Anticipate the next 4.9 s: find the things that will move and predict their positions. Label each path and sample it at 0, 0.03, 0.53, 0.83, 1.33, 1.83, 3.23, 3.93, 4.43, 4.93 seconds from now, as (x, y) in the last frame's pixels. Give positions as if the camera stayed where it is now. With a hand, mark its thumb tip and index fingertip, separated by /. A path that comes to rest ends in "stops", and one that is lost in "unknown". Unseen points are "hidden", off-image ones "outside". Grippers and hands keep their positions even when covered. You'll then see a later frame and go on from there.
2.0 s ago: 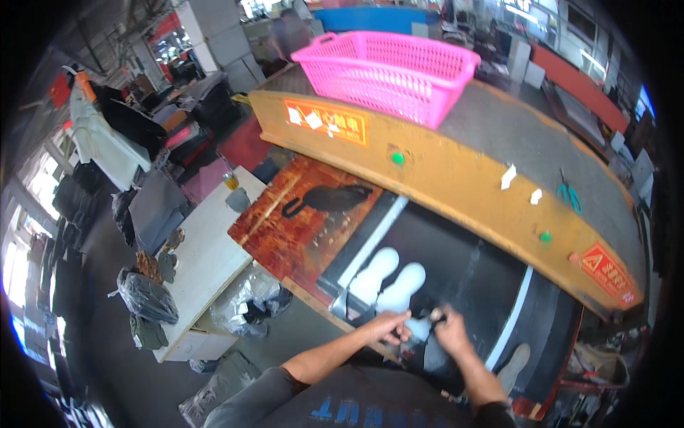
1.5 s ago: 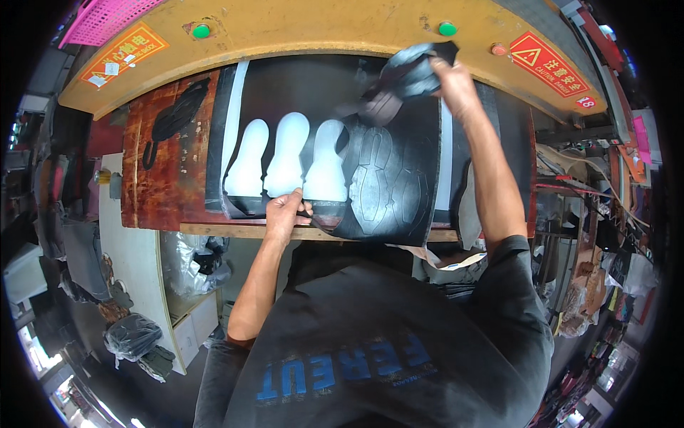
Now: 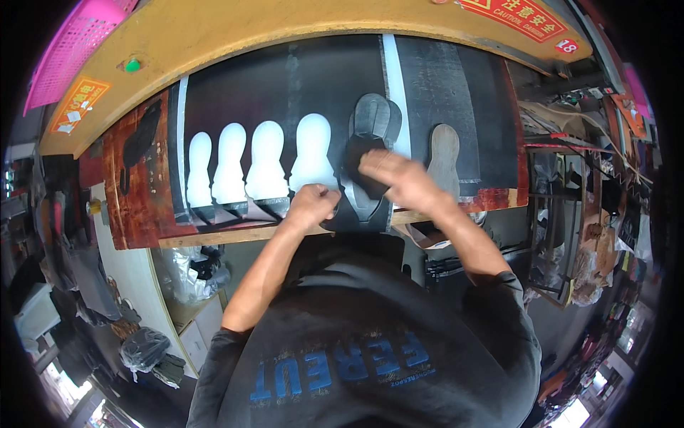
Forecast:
stack of black sole-shaped cutouts: (368, 155) (368, 155) (370, 149) (408, 105) (293, 77) (274, 107) (377, 192) (417, 235) (423, 235) (411, 224)
left hand: (336, 194)/(326, 204) (338, 191)/(330, 202) (335, 181)/(334, 194) (350, 197)/(351, 206) (251, 110)/(247, 74) (250, 122)/(248, 99) (384, 197)/(365, 182) (415, 212)/(422, 212) (434, 215)/(428, 208) (418, 203)/(408, 195)
right hand: (398, 174)/(372, 147) (391, 188)/(364, 164) (378, 212)/(350, 181) (428, 112)/(425, 109) (334, 66)/(326, 50) (308, 81)/(307, 77) (422, 173)/(407, 158) (463, 210)/(443, 195) (465, 219)/(445, 205) (451, 204)/(429, 196)

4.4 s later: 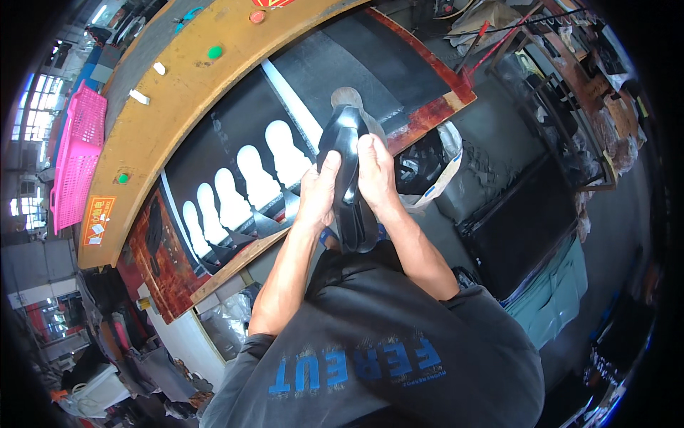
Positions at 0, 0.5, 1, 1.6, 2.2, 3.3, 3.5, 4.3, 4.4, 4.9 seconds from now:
stack of black sole-shaped cutouts: (347, 177) (335, 175) (303, 170) (304, 182) (307, 178) (230, 187) (223, 187) (246, 177) (237, 169) (243, 152)
bunch of black inner sole cutouts: hidden hidden hidden hidden hidden hidden hidden hidden (260, 170) (318, 179)
left hand: (335, 152)/(344, 154) (318, 153)/(323, 156) (287, 156)/(294, 163) (283, 163)/(293, 166) (280, 163)/(303, 163) (212, 180)/(225, 184) (211, 183)/(218, 183) (212, 148)/(231, 158) (201, 146)/(222, 156) (208, 128)/(223, 129)
right hand: (365, 137)/(352, 142) (353, 137)/(339, 145) (316, 180)/(315, 173) (320, 191)/(313, 167) (321, 161)/(309, 172) (249, 160)/(257, 156) (217, 172)/(226, 177) (249, 167)/(246, 168) (258, 171)/(256, 169) (327, 191)/(327, 177)

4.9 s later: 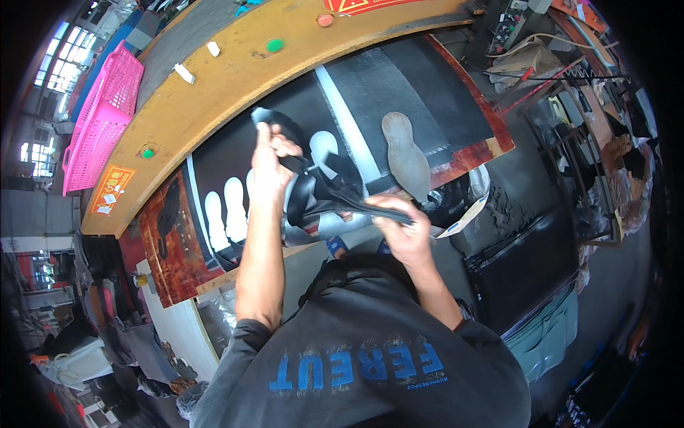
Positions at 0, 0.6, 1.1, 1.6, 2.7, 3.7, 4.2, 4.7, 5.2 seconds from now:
stack of black sole-shaped cutouts: (294, 160) (323, 128) (305, 131) (168, 171) (365, 211) (268, 204) (261, 217) (173, 256) (139, 278)
bunch of black inner sole cutouts: (369, 205) (452, 229) (433, 234) (498, 240) (440, 217) (505, 241) hidden hidden hidden
left hand: (255, 124)/(272, 129) (256, 96)/(276, 103) (245, 103)/(264, 106) (141, 161)/(150, 165) (361, 218)/(365, 226) (258, 194)/(260, 195) (262, 226)/(264, 232) (165, 262)/(173, 258) (125, 278)/(133, 273)
right hand: (376, 219)/(378, 206) (467, 240)/(460, 227) (460, 248)/(457, 236) (514, 254)/(514, 252) (464, 203)/(452, 197) (524, 237)/(520, 235) (337, 218)/(331, 219) (179, 250)/(183, 248) (193, 237)/(194, 235)

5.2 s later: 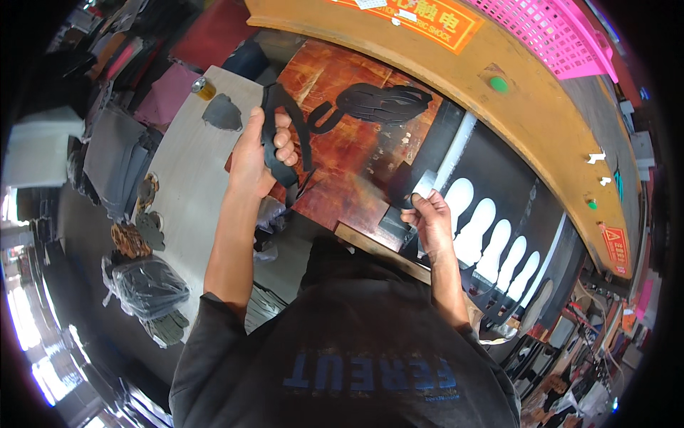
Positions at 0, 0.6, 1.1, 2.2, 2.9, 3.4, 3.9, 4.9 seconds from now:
stack of black sole-shaped cutouts: (284, 139) (252, 190) (261, 195) (281, 146) (255, 118) (298, 153) (295, 153) (289, 147)
pile of black sole-outline strips: (379, 104) (372, 106) (356, 134) (358, 154) (342, 136) stops
left hand: (254, 107)/(284, 120) (232, 172)/(256, 183) (246, 178)/(268, 189) (305, 131)/(296, 133) (224, 93)/(234, 93) (286, 131)/(298, 130) (284, 131)/(302, 136) (277, 124)/(286, 132)
right hand: (416, 194)/(414, 191) (381, 86)/(384, 84) (377, 131)/(378, 126) (408, 152)/(404, 152) (361, 142)/(348, 147) (349, 150)/(325, 150) (367, 151)/(362, 151) (364, 186)/(371, 179)

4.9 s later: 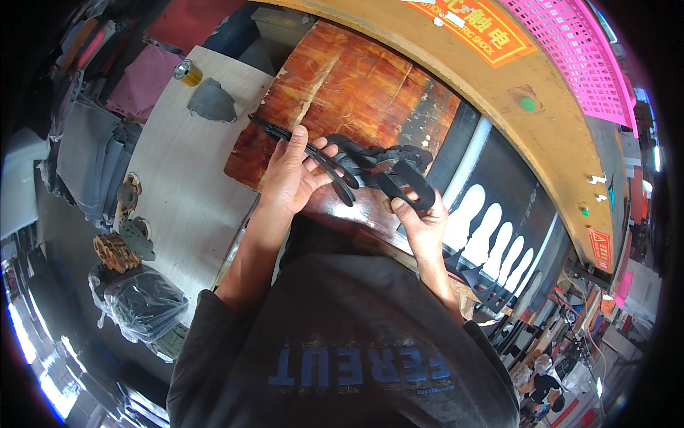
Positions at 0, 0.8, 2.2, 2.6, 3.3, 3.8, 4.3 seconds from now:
stack of black sole-shaped cutouts: (310, 153) (323, 157) (332, 160) (329, 151) (368, 151) (369, 161) (370, 166)
pile of black sole-outline strips: (387, 163) (387, 163) (387, 163) (387, 163) (387, 163) (407, 160) (395, 160)
left hand: (298, 127)/(305, 134) (313, 129)/(321, 140) (329, 130)/(336, 137) (306, 129)/(323, 136) (368, 176)/(371, 155) (367, 191)/(371, 172) (357, 166)/(362, 160)
right hand: (395, 201)/(402, 192) (367, 197)/(368, 180) (364, 200)/(367, 195) (374, 193)/(362, 190) (365, 210)/(358, 207) (405, 175)/(414, 141) (404, 184)/(404, 156)

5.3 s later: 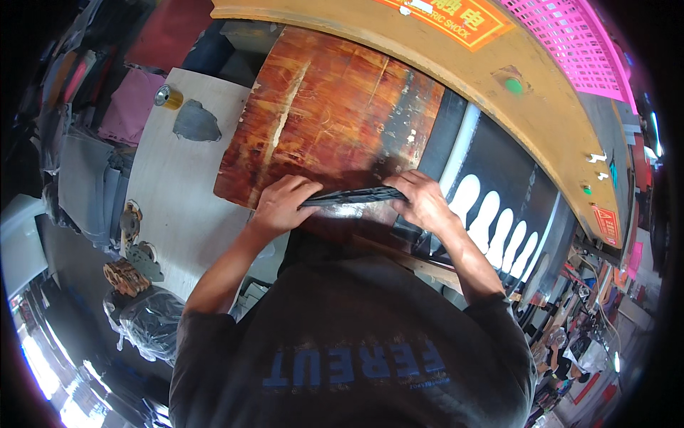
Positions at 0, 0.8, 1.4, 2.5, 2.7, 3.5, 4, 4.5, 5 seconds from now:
stack of black sole-shaped cutouts: (353, 196) (353, 198) (350, 197) (346, 165) (351, 164) (354, 152) (329, 168) stops
pile of black sole-outline strips: (353, 196) (351, 196) (349, 196) (346, 167) (349, 167) (352, 152) (329, 168) stops
large black rubber sheet: (511, 177) (511, 177) (511, 177) (511, 177) (511, 177) (511, 177) (516, 190) (509, 214) (500, 216)
left hand: (319, 210)/(319, 185) (321, 207)/(319, 185) (319, 209)/(317, 189) (334, 167)/(327, 138) (344, 162)/(343, 142) (344, 165)/(347, 124) (403, 210)/(389, 209) (406, 259)/(393, 260) (409, 239)/(397, 232)
right hand: (393, 202)/(387, 180) (384, 204)/(384, 185) (379, 205)/(382, 187) (393, 145)/(392, 137) (378, 152)/(377, 144) (369, 168)/(369, 154) (520, 276)/(521, 275) (508, 299)/(504, 298) (522, 287)/(528, 284)

